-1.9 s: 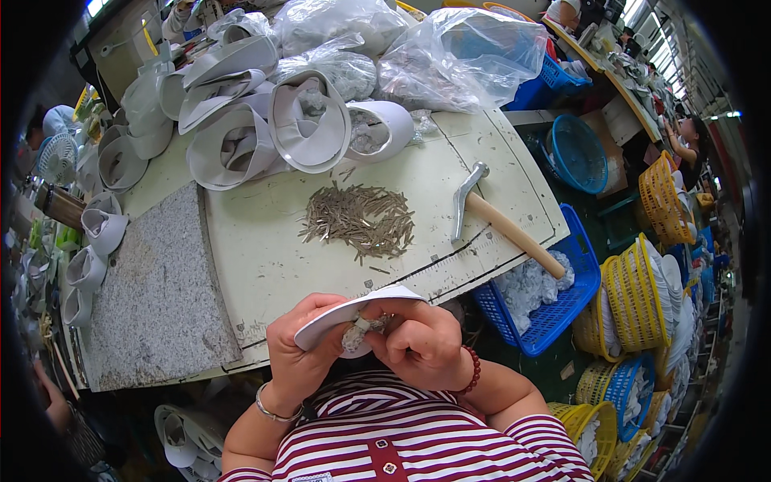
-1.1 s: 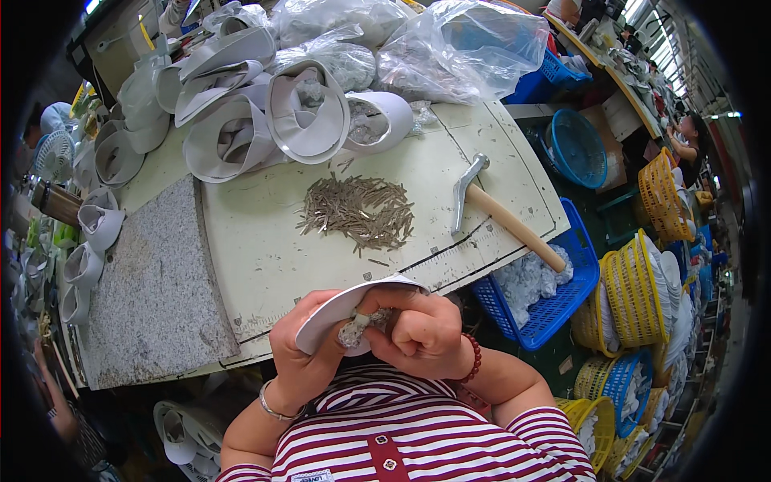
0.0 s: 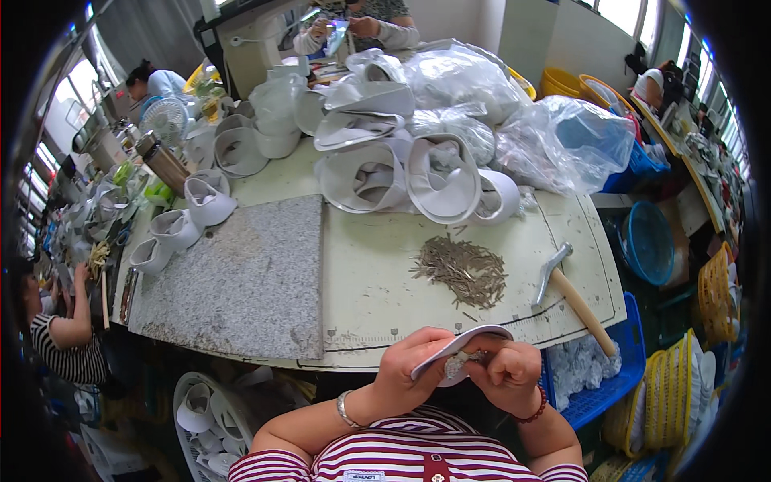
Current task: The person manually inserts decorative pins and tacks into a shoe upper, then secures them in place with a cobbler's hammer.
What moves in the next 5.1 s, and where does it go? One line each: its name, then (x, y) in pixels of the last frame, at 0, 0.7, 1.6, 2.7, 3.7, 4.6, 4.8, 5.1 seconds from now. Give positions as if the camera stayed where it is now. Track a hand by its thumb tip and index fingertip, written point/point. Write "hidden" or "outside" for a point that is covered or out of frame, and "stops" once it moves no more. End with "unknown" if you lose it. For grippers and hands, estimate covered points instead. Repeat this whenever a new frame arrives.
white shoe upper: (458, 347) (459, 337) (454, 346) (436, 345) (438, 344) (443, 344) (457, 356) (456, 371)
beaded decorative pin: (458, 363) (456, 354) (460, 359) (427, 365) (433, 360) (444, 361) (450, 368) (445, 384)
left hand: (451, 357)/(461, 340) (447, 353)/(457, 341) (449, 362)/(459, 338) (426, 354)/(434, 345) (428, 348)/(433, 349) (435, 358)/(442, 346) (442, 362)/(453, 344) (443, 370)/(459, 349)
right hand: (459, 370)/(500, 376) (462, 363)/(494, 369) (464, 359)/(493, 359) (444, 368)/(447, 358) (446, 366)/(476, 383) (459, 365)/(481, 370) (489, 336)/(499, 320) (467, 379)/(463, 349)

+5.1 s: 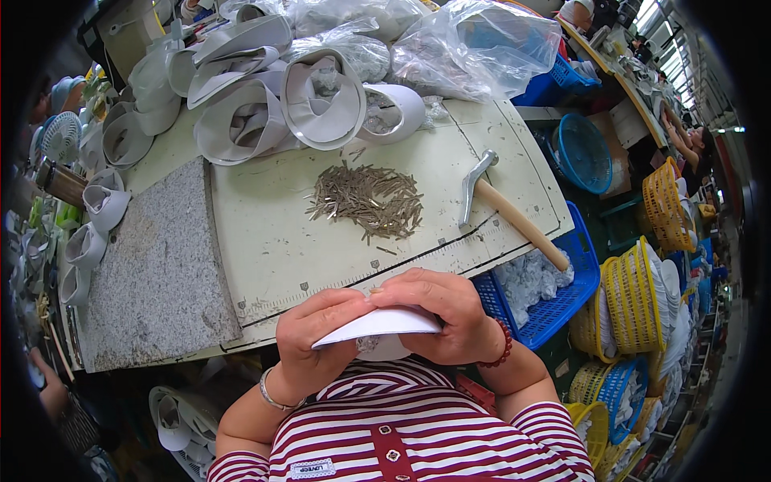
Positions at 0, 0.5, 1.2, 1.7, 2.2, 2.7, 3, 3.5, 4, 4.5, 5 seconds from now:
white shoe upper: (377, 325) (376, 327) (368, 332) (372, 332) (375, 342) (375, 346) (373, 344) (377, 351) (381, 356) (390, 359) (388, 357)
left hand: (364, 326)/(374, 299) (374, 339)/(375, 304) (365, 336)/(366, 309) (364, 334)/(364, 308) (382, 354)/(363, 329) (366, 361)/(365, 345) (373, 354)/(363, 312) (372, 368)/(371, 337) (370, 369)/(371, 339) (381, 374)/(387, 340) (382, 373)/(384, 345)
right hand: (393, 331)/(375, 300) (385, 335)/(378, 305) (382, 337)/(373, 306) (380, 333)/(378, 308) (384, 352)/(385, 325) (378, 363)/(384, 336) (381, 355)/(387, 333) (391, 362)/(387, 334) (391, 375)/(398, 348) (403, 372)/(407, 346) (397, 374)/(403, 351)

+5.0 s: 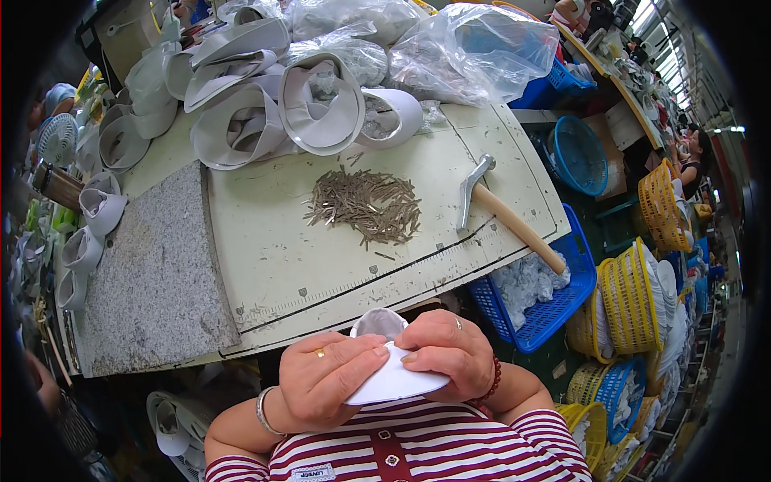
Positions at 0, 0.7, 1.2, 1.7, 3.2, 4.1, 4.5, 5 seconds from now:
white shoe upper: (389, 361) (378, 346) (174, 288) (187, 278) (200, 290) stops
cobbler's hammer with wooden handle: (504, 213) (504, 213) (510, 209) (486, 206) (257, 303) (227, 280) (243, 303) (227, 271)
left hand: (383, 378)/(385, 350) (375, 362)/(374, 333) (185, 332)/(176, 303) (211, 327)/(196, 294) (217, 343)/(211, 316) stops
right hand: (398, 378)/(404, 356) (375, 363)/(388, 343) (507, 217)/(512, 196) (479, 213)/(473, 205) (245, 314)/(260, 303) (220, 302)/(236, 291) (245, 325)/(247, 292) (223, 294)/(225, 288)

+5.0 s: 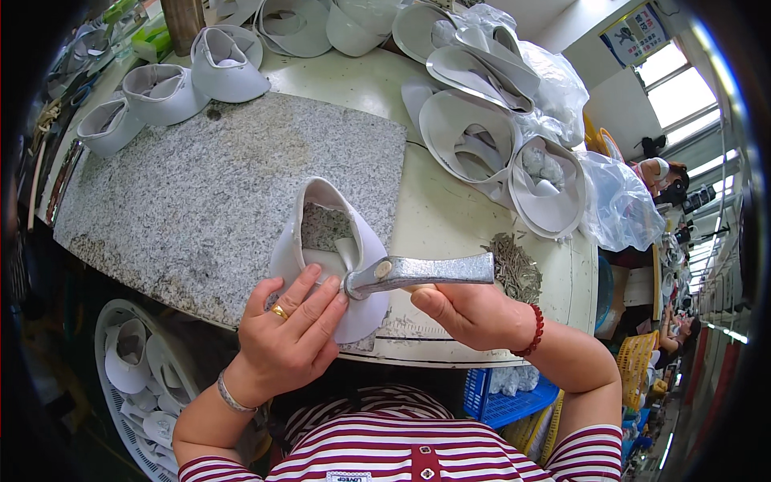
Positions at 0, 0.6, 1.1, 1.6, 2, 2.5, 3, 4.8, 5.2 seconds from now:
white shoe upper: (331, 258) (327, 253) (334, 262) (333, 253) (334, 263) (339, 260) (341, 265) (261, 211) (114, 164)
cobbler's hammer with wooden handle: (428, 277) (413, 311) (422, 310) (405, 311) (426, 291) (429, 305) (437, 300) (472, 312) (562, 299)
left hand: (327, 329)/(337, 299) (327, 328)/(328, 303) (319, 321)/(322, 300) (324, 320)/(322, 296) (318, 320)/(326, 285) (321, 323)/(334, 277) (324, 322)/(338, 277) (283, 262)/(275, 214) (199, 174)/(185, 136)
right hand: (414, 299)/(391, 284) (385, 332)/(426, 310) (407, 325)/(426, 301) (363, 333)/(406, 311) (404, 311)/(426, 301) (410, 319)/(430, 313) (415, 316)/(434, 309) (449, 315)/(458, 305) (557, 295)/(562, 294)

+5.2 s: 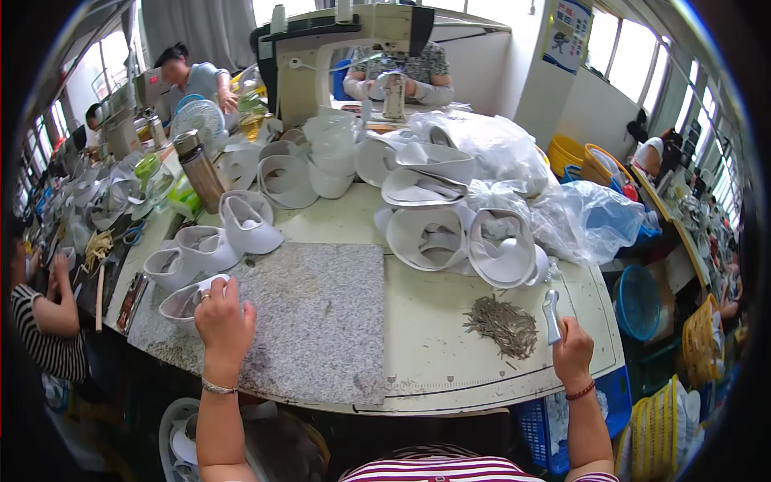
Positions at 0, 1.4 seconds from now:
white shoe upper: (193, 301) (212, 310)
cobbler's hammer with wooden handle: (559, 328) (576, 352)
white shoe upper: (501, 249) (426, 234)
left hand: (244, 307)/(229, 282) (372, 230)/(377, 232)
right hand: (554, 327)/(560, 323) (462, 264)/(446, 240)

